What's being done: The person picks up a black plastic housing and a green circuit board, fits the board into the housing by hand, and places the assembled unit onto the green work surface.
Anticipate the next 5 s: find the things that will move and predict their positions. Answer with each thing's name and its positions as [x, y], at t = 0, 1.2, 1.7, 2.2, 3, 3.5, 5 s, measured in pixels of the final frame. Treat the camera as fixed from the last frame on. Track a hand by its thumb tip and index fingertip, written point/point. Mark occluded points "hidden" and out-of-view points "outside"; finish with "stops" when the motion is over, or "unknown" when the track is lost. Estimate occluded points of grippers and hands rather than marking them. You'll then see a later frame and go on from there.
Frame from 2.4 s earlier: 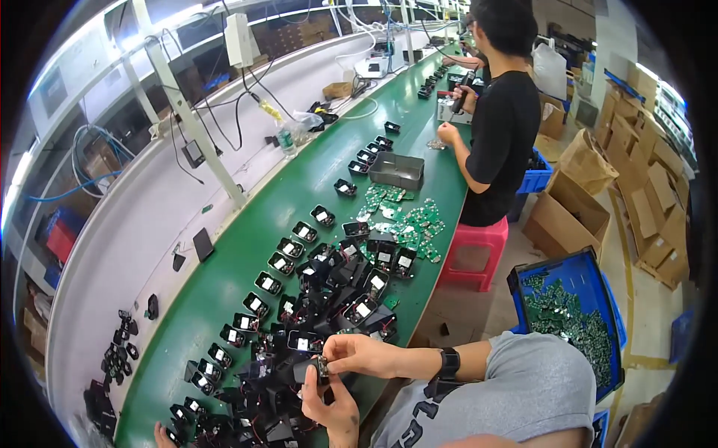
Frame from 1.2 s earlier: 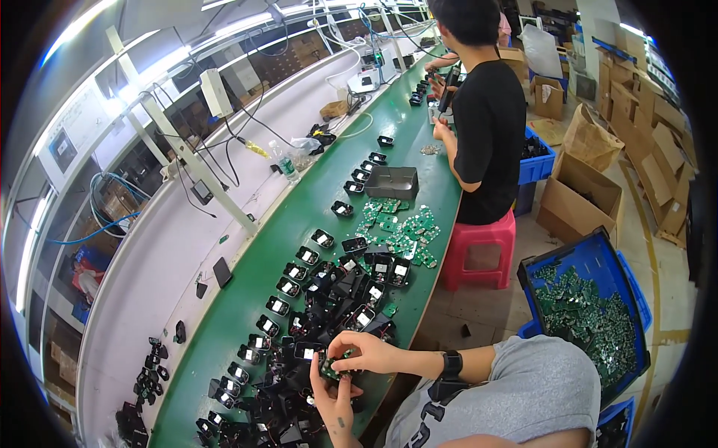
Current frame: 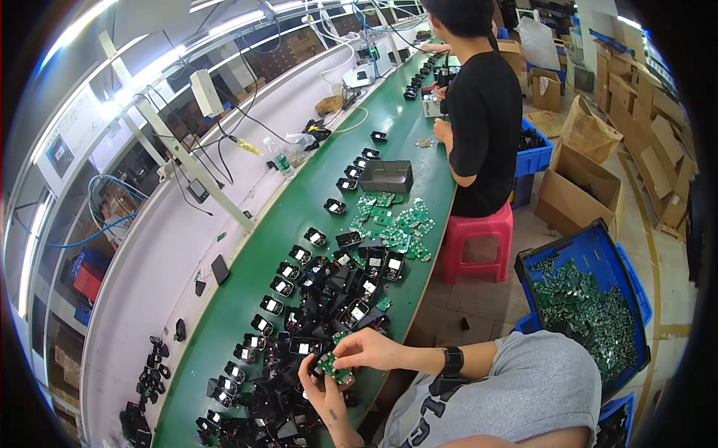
black plastic housing: [322, 368] [341, 363] [347, 366] [344, 369] [370, 358] [373, 358] outside
green circuit board: [332, 367] [342, 361] [349, 364] [346, 368] [371, 354] [373, 357] outside
left hand: [330, 371]/[310, 357] [347, 371]/[322, 355] [350, 376]/[317, 359] [356, 380]/[318, 363] [352, 377]/[316, 359] [353, 379]/[322, 359] outside
right hand: [336, 369]/[332, 363] [341, 365]/[327, 353] [343, 370]/[327, 359] [340, 369]/[326, 359] [337, 368]/[320, 353] [338, 372]/[323, 357] [418, 230]/[418, 220]

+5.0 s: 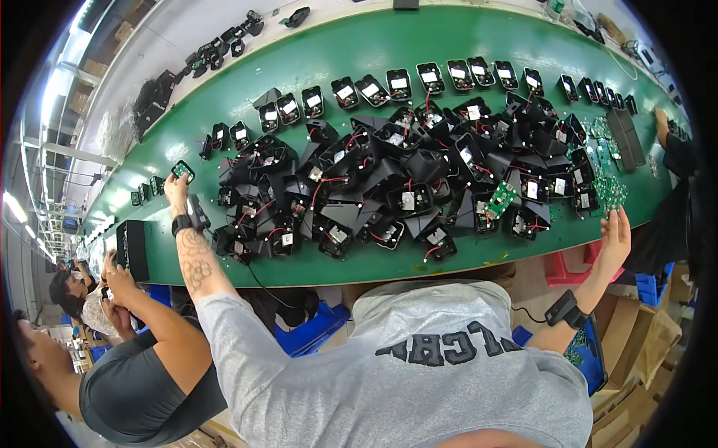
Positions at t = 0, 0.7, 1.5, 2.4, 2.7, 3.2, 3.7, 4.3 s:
black plastic housing: [182, 171] [210, 178] stops
green circuit board: [182, 170] [211, 178] stops
black plastic housing: [205, 147] [146, 174] [419, 215] [440, 231] [427, 224] [435, 227] stops
green circuit board: hidden [592, 172] [473, 235] [477, 212] [506, 226] [484, 222] stops
left hand: [173, 179]/[166, 178] [181, 157]/[170, 142] [444, 228]/[427, 189] [461, 246]/[447, 201] [449, 236]/[433, 197] [457, 234]/[458, 205] [462, 240]/[469, 209] [460, 234]/[458, 205]
right hand: [610, 210]/[614, 202] [602, 200]/[604, 188] [466, 265]/[480, 232] [495, 230]/[494, 217] [508, 218]/[501, 204] [488, 219]/[477, 212] [495, 216]/[488, 207] [491, 219]/[486, 216]

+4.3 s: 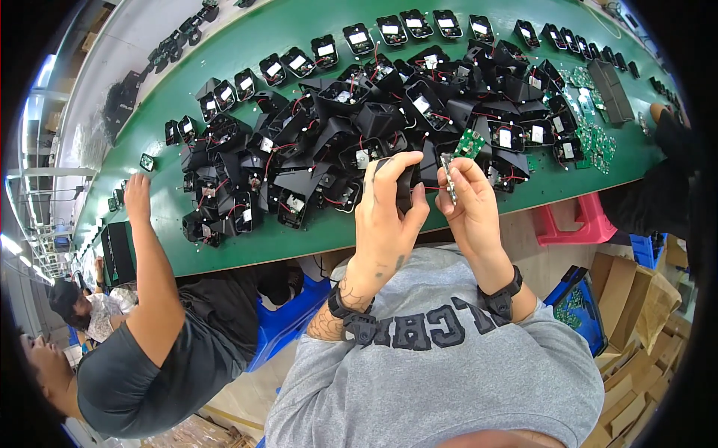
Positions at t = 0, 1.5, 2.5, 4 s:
black plastic housing: [403, 186] [411, 180] [421, 195] [407, 189]
green circuit board: [449, 179] [425, 183] [438, 182] [442, 195]
left hand: [418, 188]/[409, 155] [426, 188]/[407, 145] [430, 200]/[421, 168] [421, 211]/[413, 163]
right hand: [455, 171]/[450, 168] [448, 193]/[448, 182] [440, 195]/[443, 195] [452, 190]/[450, 194]

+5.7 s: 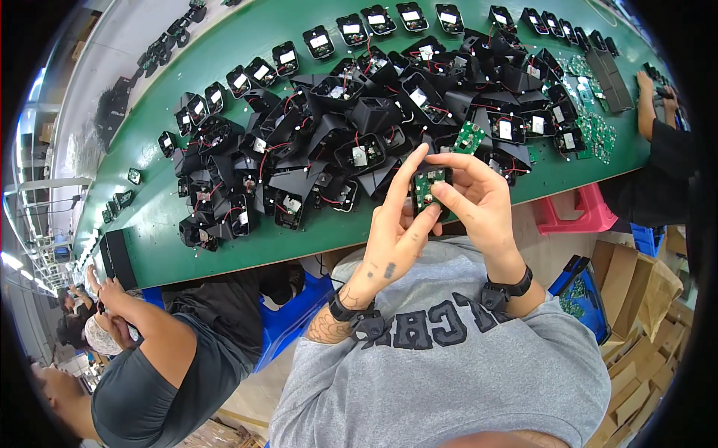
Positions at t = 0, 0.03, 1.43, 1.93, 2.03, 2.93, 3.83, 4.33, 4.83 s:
black plastic housing: [431, 190] [429, 190] [144, 175] stops
green circuit board: [430, 189] [429, 188] [144, 174] stops
black plastic housing: [167, 143] [167, 143] [167, 143] [353, 154] [389, 161] [415, 172] [438, 167] [439, 167] [439, 159]
green circuit board: hidden hidden hidden hidden hidden [577, 136] [487, 162] [472, 168] [452, 172]
left hand: [435, 207]/[410, 148] [434, 207]/[410, 149] [166, 147]/[157, 153] [379, 160]/[361, 103] [408, 184]/[386, 119] [430, 191]/[404, 134] [466, 194]/[445, 138] [460, 194]/[442, 133] [457, 181]/[435, 128]
right hand: [436, 187]/[432, 156] [436, 188]/[431, 156] [604, 146]/[606, 143] [398, 215]/[392, 204] [425, 206]/[427, 194] [577, 156]/[589, 151] [492, 195]/[503, 176] [477, 202]/[488, 182] [479, 195]/[480, 185]

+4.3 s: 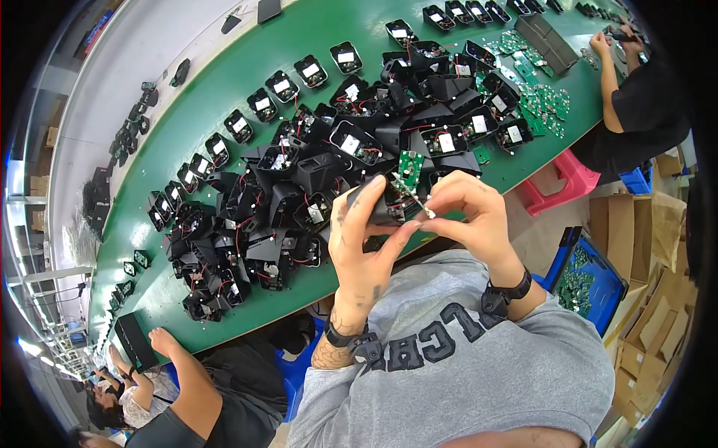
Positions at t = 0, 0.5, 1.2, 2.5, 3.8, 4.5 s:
black plastic housing: [384, 204] [384, 195] [400, 197] [394, 204] [401, 209] [398, 211]
green circuit board: [413, 196] [395, 206] stops
left hand: [409, 223]/[370, 176] [401, 213]/[369, 169] [399, 223]/[378, 171] [402, 222]/[374, 170] [412, 233]/[387, 176] [404, 223]/[397, 187]
right hand: [428, 226]/[433, 204] [428, 219]/[423, 210] [417, 227]/[422, 217] [416, 213]/[418, 204] [415, 212]/[419, 190] [402, 217]/[395, 190]

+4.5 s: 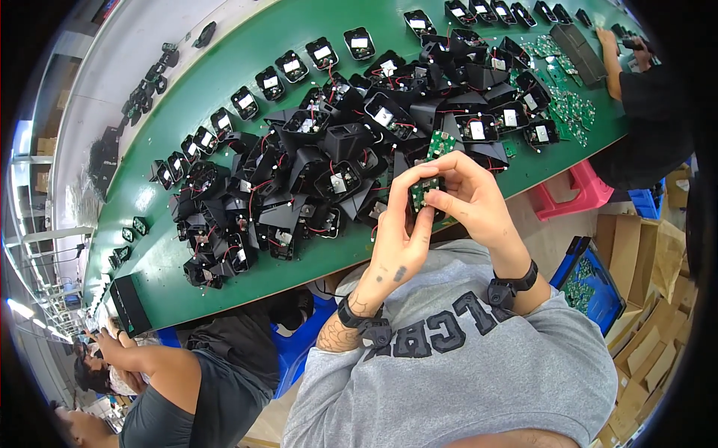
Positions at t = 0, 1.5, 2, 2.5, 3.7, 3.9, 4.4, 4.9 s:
black plastic housing: [424, 194] [148, 215] stops
green circuit board: [424, 193] [149, 214] stops
black plastic housing: [162, 174] [164, 177] [151, 190] [157, 184] [476, 196] [473, 190] [473, 170] [463, 189]
green circuit board: hidden hidden hidden hidden [582, 134] [575, 136] [552, 167] [488, 203]
left hand: [430, 206]/[428, 168] [153, 180]/[153, 164] [160, 190]/[158, 187] [161, 177]/[158, 171] [438, 210]/[419, 156] [435, 201]/[410, 148] [449, 190]/[427, 136] [449, 207]/[436, 148]

